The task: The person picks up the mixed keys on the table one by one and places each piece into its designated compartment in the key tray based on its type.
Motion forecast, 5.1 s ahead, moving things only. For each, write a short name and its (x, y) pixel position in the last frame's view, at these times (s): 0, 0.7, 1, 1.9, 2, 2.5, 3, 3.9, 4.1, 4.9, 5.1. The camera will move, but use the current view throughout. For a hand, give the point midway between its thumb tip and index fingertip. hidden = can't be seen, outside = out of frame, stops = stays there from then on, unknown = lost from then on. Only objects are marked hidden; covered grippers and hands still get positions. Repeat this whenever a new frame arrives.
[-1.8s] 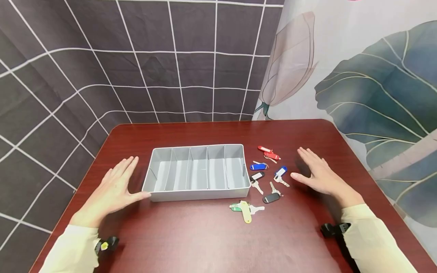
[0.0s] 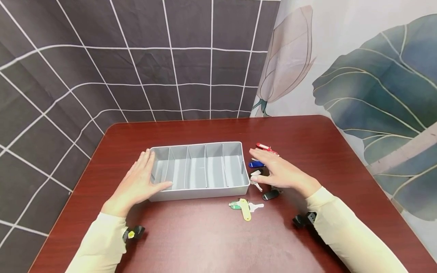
key with black tag: (256, 174) (256, 174) (256, 174) (256, 175) (257, 174) (257, 171) (259, 164) (254, 150) (246, 152) (239, 159) (237, 160)
right hand: (254, 166) (261, 178) (259, 175) (264, 176) (264, 176) (265, 171) (267, 164) (261, 150) (254, 152) (244, 158) (243, 159)

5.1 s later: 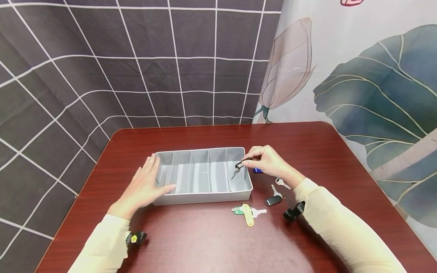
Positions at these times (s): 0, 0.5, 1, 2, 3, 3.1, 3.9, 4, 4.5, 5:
key with black tag: (240, 165) (240, 169) (242, 170) (239, 180) stops
right hand: (245, 163) (243, 167) (242, 169) (261, 167) (287, 185) (286, 186) (280, 198) stops

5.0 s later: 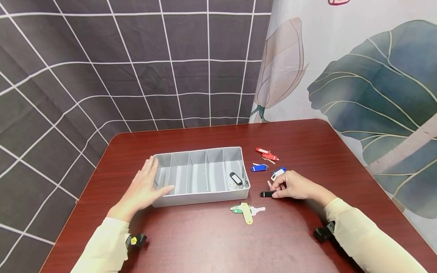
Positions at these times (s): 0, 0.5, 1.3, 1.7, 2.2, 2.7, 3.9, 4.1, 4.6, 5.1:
key with black tag: (268, 194) (267, 187) (266, 176) (263, 172) (258, 164) (247, 154) (233, 155) (233, 156) (232, 156) (233, 172)
right hand: (276, 197) (275, 188) (274, 179) (271, 173) (265, 166) (255, 156) (240, 155) stops

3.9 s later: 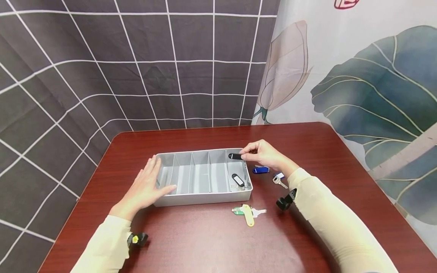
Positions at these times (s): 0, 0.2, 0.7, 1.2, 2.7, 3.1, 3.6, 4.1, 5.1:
key with black tag: (236, 156) (236, 157) (235, 158) (236, 173) stops
right hand: (243, 157) (243, 158) (242, 159) (244, 159) (290, 159) (297, 161) (296, 165) (291, 170) (288, 172)

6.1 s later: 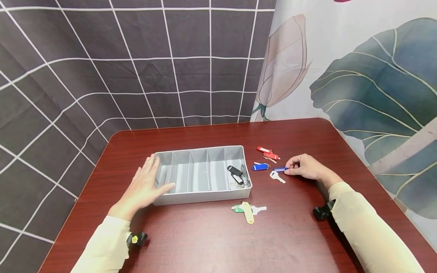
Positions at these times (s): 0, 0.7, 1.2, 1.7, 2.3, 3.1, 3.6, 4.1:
key with blue tag: (281, 169) (281, 166) (278, 161) (276, 158) (270, 153) (246, 149) (225, 150) (218, 152)
right hand: (290, 172) (290, 167) (288, 162) (284, 155) (277, 148) (252, 144) (230, 144) (220, 147)

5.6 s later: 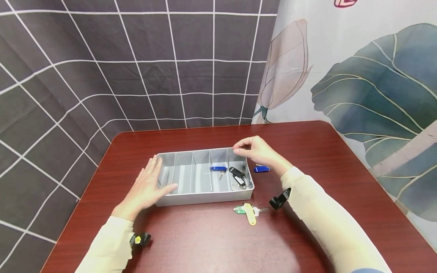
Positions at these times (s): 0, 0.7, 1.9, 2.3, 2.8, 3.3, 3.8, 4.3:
right hand: (237, 151) (271, 155) (272, 163) (270, 166) (269, 168) stops

